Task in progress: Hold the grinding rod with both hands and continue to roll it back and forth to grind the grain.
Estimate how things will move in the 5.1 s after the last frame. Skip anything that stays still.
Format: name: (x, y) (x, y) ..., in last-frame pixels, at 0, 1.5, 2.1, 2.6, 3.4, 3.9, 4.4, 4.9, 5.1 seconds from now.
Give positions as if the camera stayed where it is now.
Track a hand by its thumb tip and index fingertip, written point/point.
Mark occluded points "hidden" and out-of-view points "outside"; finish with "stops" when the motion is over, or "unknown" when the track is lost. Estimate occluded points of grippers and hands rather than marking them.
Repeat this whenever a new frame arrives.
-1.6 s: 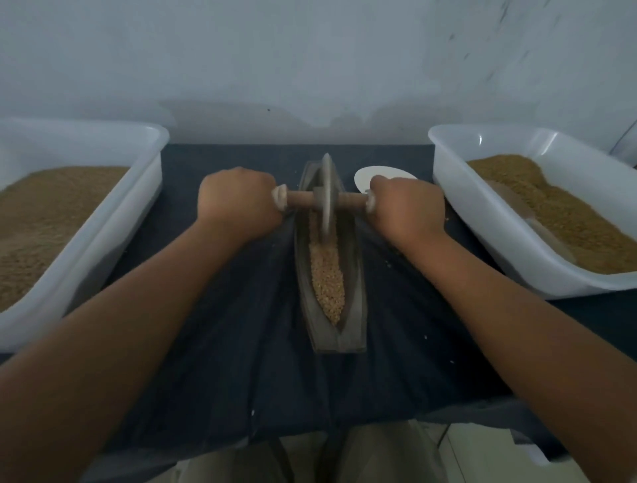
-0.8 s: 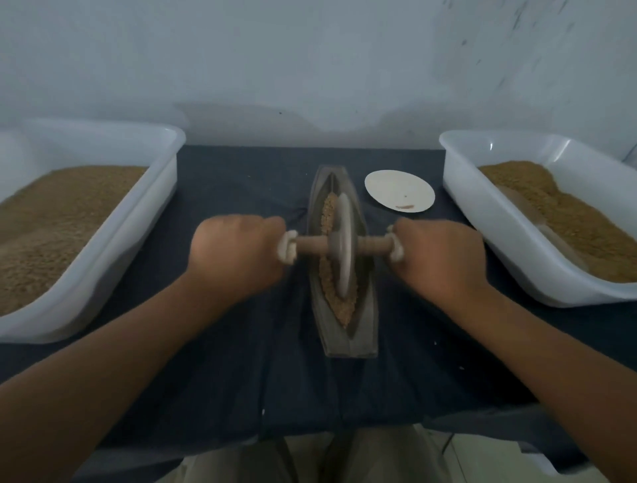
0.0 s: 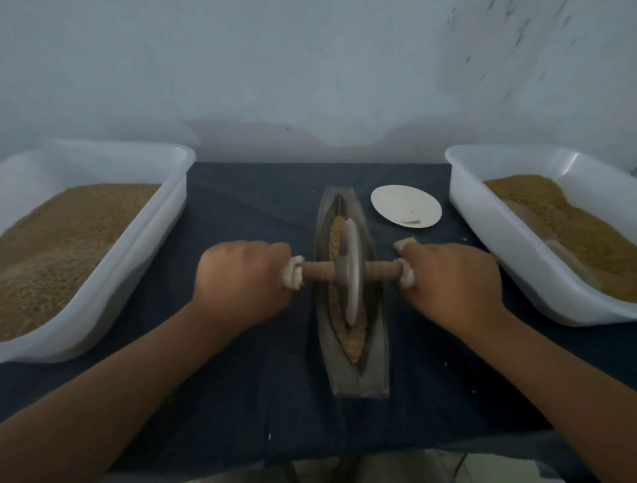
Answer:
metal grinding wheel with rod handles: (350, 271) (339, 213) (349, 215) (346, 237) (345, 218) (350, 226) (353, 259) (358, 270) (351, 237)
left hand: (288, 258)/(266, 279) (310, 214)/(279, 222) (311, 212)/(283, 216) (292, 239)/(272, 245) (298, 214)/(281, 223) (300, 223)/(278, 232) (292, 259)/(268, 263) (296, 262)/(271, 270) (298, 234)/(276, 240)
right hand: (401, 260)/(415, 270) (394, 216)/(402, 221) (389, 215)/(404, 226) (392, 229)/(408, 240) (390, 214)/(403, 226) (392, 221)/(409, 232) (400, 254)/(418, 264) (401, 270)/(419, 274) (392, 234)/(411, 244)

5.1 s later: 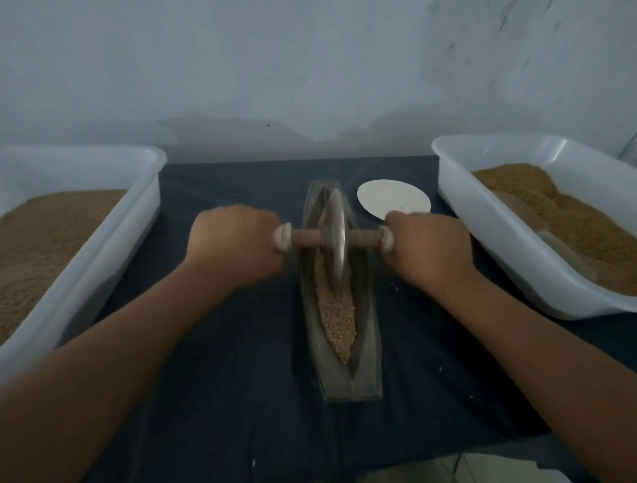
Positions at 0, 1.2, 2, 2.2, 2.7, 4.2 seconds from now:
metal grinding wheel with rod handles: (336, 238) (334, 260) (337, 213) (340, 263) (338, 214) (348, 286)
left hand: (280, 237)/(256, 244) (275, 263)/(248, 274) (300, 214)/(266, 220) (279, 254)/(252, 270) (291, 212)/(266, 221) (275, 281)/(251, 293)
right hand: (379, 232)/(399, 242) (384, 248)/(405, 260) (378, 211)/(393, 222) (390, 254)/(410, 266) (385, 212)/(398, 224) (401, 273)/(422, 284)

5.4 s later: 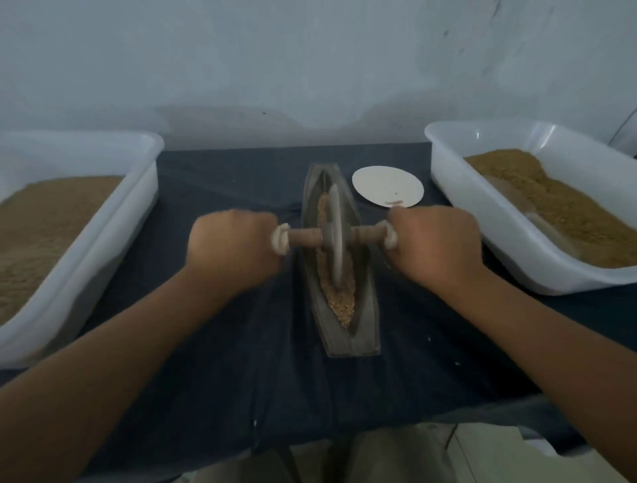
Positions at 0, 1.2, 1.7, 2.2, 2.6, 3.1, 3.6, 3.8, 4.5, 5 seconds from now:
metal grinding wheel with rod handles: (336, 236) (335, 210) (334, 206) (339, 239) (334, 243) (328, 198) (333, 203) (337, 214) (335, 226) (323, 199)
left hand: (276, 238)/(253, 248) (285, 203)/(262, 216) (286, 201)/(264, 211) (277, 235)/(252, 247) (276, 244)/(253, 253) (290, 202)/(264, 213) (285, 203)/(263, 210) (282, 211)/(263, 219) (278, 226)/(257, 235) (285, 204)/(265, 213)
right hand: (388, 225)/(407, 239) (379, 206)/(393, 215) (377, 203)/(393, 213) (379, 233)/(397, 242) (384, 236)/(407, 245) (379, 201)/(393, 206) (376, 209)/(390, 219) (379, 221)/(392, 230) (383, 228)/(397, 235) (373, 199)/(385, 208)

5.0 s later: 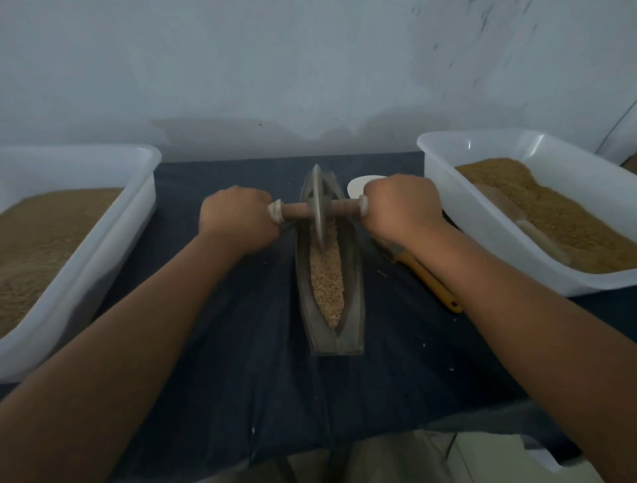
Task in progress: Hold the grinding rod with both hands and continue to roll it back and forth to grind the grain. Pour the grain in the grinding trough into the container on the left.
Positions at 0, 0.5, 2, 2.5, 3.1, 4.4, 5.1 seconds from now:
metal grinding wheel with rod handles: (318, 208) (328, 216) (325, 248) (328, 213) (329, 256) (198, 226) (195, 231)
left hand: (281, 214)/(262, 222) (281, 215)/(257, 222) (272, 247)/(245, 262) (283, 215)/(261, 220) (280, 254)/(262, 261) (204, 252)/(195, 270) (294, 223)/(316, 247)
right hand: (368, 208)/(379, 216) (365, 215)/(383, 226) (374, 241)/(392, 251) (368, 212)/(381, 225) (369, 271)/(367, 251) (387, 262)/(390, 269) (347, 266)/(335, 274)

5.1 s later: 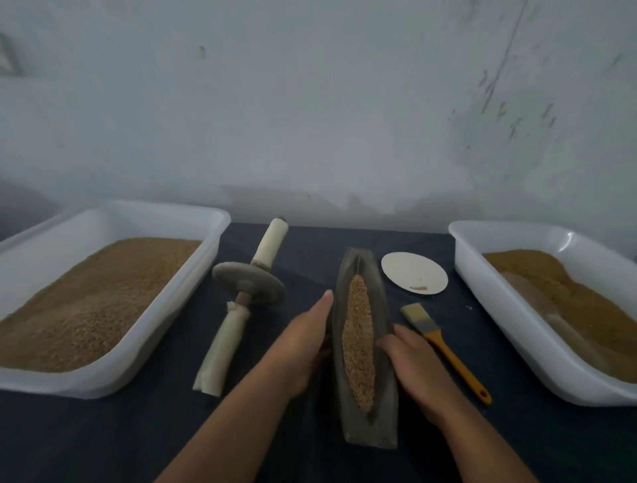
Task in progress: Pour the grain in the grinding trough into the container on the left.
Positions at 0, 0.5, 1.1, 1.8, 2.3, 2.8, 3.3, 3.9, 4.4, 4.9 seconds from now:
boat-shaped metal grinding trough: (362, 344) (359, 353) (330, 352) (37, 228) (25, 204) outside (7, 136) (29, 132) (49, 128) (63, 124)
orange-handled brush: (444, 349) (444, 349) (445, 327) (203, 295) (33, 193) (15, 128) (28, 178) (60, 207) (90, 253) (100, 242)
left hand: (334, 292)/(350, 315) (348, 304)/(373, 320) (315, 310)/(337, 317) (12, 201)/(46, 198) (12, 186)/(38, 191) outside outside/(14, 124) (12, 111)/(36, 118) (50, 121)/(53, 109) (67, 129)/(56, 108)
right hand: (378, 338)/(365, 344) (369, 326)/(353, 333) (453, 340)/(458, 355) (319, 294)/(299, 267) (116, 197)/(108, 173) (105, 155)/(95, 133) (89, 195)/(71, 171) (121, 213)/(89, 199) (147, 246)/(112, 240) (155, 236)/(125, 225)

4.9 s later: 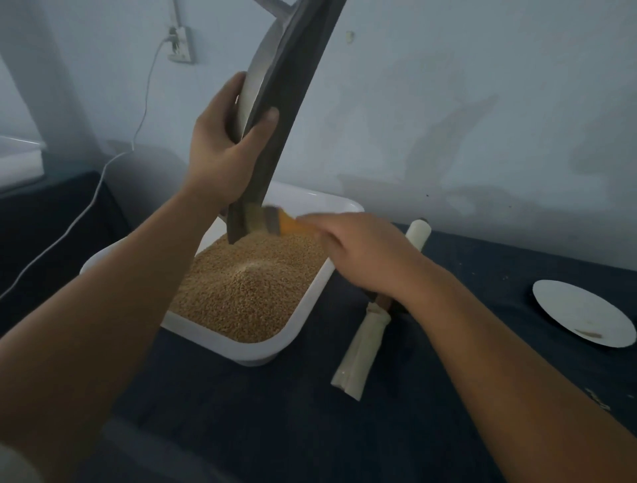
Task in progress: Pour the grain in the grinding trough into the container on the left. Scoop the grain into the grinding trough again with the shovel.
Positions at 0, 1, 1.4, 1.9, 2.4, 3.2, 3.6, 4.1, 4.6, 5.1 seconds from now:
boat-shaped metal grinding trough: (275, 105) (273, 90) (347, 117) (571, 411) (530, 395) stops
orange-handled brush: (289, 224) (329, 210) (500, 185) outside (587, 320) (611, 366) (617, 373) stops
left hand: (273, 110)/(262, 89) (273, 91)/(259, 73) (319, 34)/(347, 69) (533, 315)/(539, 345) (490, 329)/(475, 353) (482, 327)/(463, 345) (484, 315)/(461, 340) (486, 316)/(459, 347) (498, 321)/(461, 357) (495, 319)/(463, 357)
right hand: (322, 224)/(295, 208) (357, 227)/(342, 203) (501, 224)/(498, 246) (579, 382)/(614, 395) (545, 378)/(561, 379) (603, 372)/outside outside outside outside outside

